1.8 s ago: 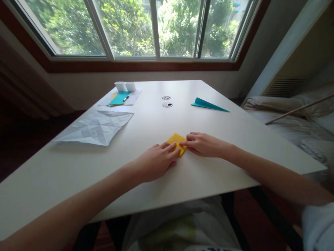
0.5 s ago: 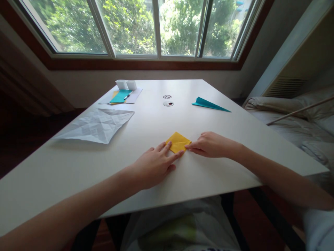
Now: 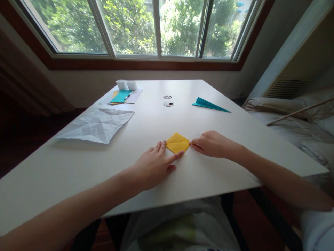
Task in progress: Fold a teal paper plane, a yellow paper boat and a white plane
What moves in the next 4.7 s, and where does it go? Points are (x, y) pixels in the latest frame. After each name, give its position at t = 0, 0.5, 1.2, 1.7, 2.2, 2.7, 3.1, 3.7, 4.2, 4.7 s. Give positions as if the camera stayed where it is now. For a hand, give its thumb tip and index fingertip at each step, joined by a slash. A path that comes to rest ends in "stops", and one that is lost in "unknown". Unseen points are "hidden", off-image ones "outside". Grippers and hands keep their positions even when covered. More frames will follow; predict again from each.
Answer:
yellow origami paper boat: (178, 143) (177, 143) (177, 144) (178, 145) (178, 146) (177, 148) (175, 149) (176, 150) (176, 139) (179, 141)
left hand: (174, 165)/(183, 151) (173, 165)/(182, 151) (174, 166)/(182, 153) (172, 143)/(167, 143) (173, 150)/(166, 144) (171, 151)/(170, 139) (167, 145)/(172, 137) (171, 149)/(170, 135) (170, 140)/(170, 126) (169, 142)/(172, 144)
right hand: (193, 145)/(196, 148) (183, 148)/(177, 145) (191, 143)/(193, 145) (186, 144)/(185, 138) (186, 145)/(187, 142) (185, 146)/(179, 143) (184, 147)/(177, 148) (184, 146)/(178, 140) (185, 141)/(185, 142) (187, 140)/(186, 140)

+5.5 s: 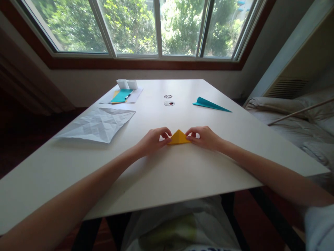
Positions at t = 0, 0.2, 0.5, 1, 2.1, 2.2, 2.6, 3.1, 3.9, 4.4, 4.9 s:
yellow origami paper boat: (179, 138) (178, 138) (178, 139) (178, 139) (179, 140) (179, 140) (179, 139) (177, 143) (179, 142) (176, 136) (175, 131)
left hand: (171, 139)/(172, 138) (171, 140)/(172, 137) (170, 140)/(174, 137) (169, 141)/(176, 137) (168, 148)/(179, 146) (168, 147)/(179, 145) (158, 155)/(172, 146) (166, 151)/(172, 153) (177, 145)/(173, 144) (172, 138)/(172, 139) (171, 128)/(170, 130)
right hand: (188, 137)/(186, 138) (187, 138)/(185, 137) (186, 138)/(180, 135) (187, 138)/(177, 136) (190, 145)/(189, 147) (191, 145)/(190, 147) (192, 145)/(190, 147) (189, 146)/(181, 145) (187, 142)/(182, 139) (185, 146)/(176, 142) (181, 140)/(177, 134)

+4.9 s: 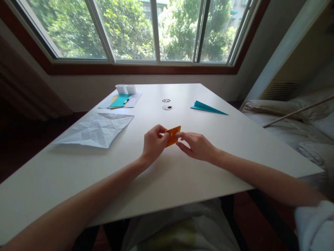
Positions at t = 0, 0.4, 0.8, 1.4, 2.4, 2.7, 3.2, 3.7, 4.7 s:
yellow origami paper boat: (173, 136) (173, 134) (173, 138) (177, 133) (184, 136) (182, 135) (180, 144) (178, 136) (178, 143)
left hand: (169, 133)/(167, 135) (169, 132)/(169, 130) (166, 131)/(169, 131) (178, 140)/(172, 130) (181, 142)/(180, 143) (180, 142)/(177, 141) (179, 139)/(176, 143) (174, 137)/(173, 140) (174, 141)/(176, 135)
right hand: (179, 144)/(175, 139) (180, 139)/(176, 138) (181, 141)/(178, 137) (183, 136)/(184, 128) (184, 136)/(184, 136) (186, 131)/(184, 132) (183, 138)/(185, 140) (184, 138)/(183, 137) (185, 141)/(178, 137)

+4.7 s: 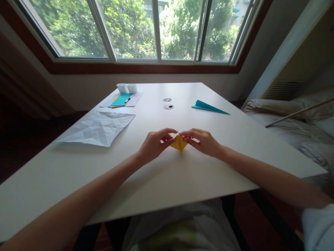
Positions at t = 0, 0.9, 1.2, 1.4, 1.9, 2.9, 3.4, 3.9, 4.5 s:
left hand: (176, 140)/(177, 134) (173, 141)/(174, 139) (172, 142)/(172, 142) (169, 142)/(170, 143) (166, 143)/(168, 143) (177, 143)/(178, 145) (178, 144)/(178, 145) (179, 145)/(180, 145) (177, 139)/(176, 133)
right hand: (187, 140)/(179, 136) (188, 142)/(181, 138) (187, 143)/(184, 140) (188, 141)/(187, 140) (191, 138)/(187, 136) (183, 144)/(181, 144) (183, 144)/(181, 143) (181, 144)/(179, 142) (185, 137)/(184, 138)

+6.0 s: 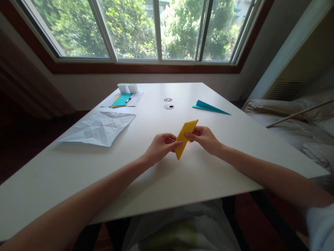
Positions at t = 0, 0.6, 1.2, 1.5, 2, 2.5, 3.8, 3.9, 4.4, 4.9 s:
yellow origami paper boat: (185, 138) (188, 142) (188, 143) (188, 143) (182, 139) (184, 137) (174, 144) stops
left hand: (184, 142)/(179, 142) (186, 146)/(181, 149) (186, 145)/(181, 149) (186, 145)/(181, 149) (180, 139)/(178, 136) (172, 138)/(172, 139) (170, 139)/(169, 140) (171, 139)/(170, 140) (171, 139)/(170, 142) (172, 146)/(171, 141)
right hand: (186, 136)/(184, 134) (185, 139)/(186, 139) (189, 131)/(189, 135) (190, 129)/(190, 133) (190, 128)/(190, 128) (190, 128)/(190, 130) (179, 145)/(180, 142) (179, 145)/(179, 142) stops

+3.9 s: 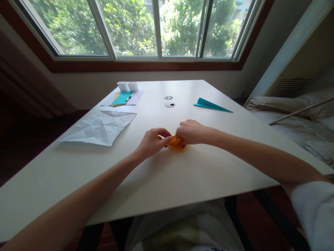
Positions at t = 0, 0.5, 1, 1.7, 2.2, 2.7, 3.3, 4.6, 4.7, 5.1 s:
yellow origami paper boat: (177, 144) (176, 145) (176, 145) (182, 144) (181, 143) (191, 127) (218, 108) stops
creased white paper sheet: (100, 128) (100, 128) (100, 128) (100, 128) (100, 128) (100, 128) (100, 128) (98, 126) (99, 124) (150, 128)
left hand: (173, 138)/(172, 139) (173, 138)/(172, 141) (175, 145)/(173, 140) (168, 143)/(169, 140) (165, 137)/(166, 136) (159, 135)/(161, 135) (158, 135)/(161, 136) (104, 119)/(97, 125) (105, 121)/(98, 126) (149, 132)/(148, 131)
right hand: (182, 144)/(181, 141) (181, 143)/(179, 142) (179, 144)/(179, 142) (199, 142)/(197, 141) (185, 142)/(184, 138) (194, 124)/(194, 125) (218, 106)/(219, 105) (196, 130)/(195, 132) (196, 131)/(194, 133) (192, 131)/(190, 131)

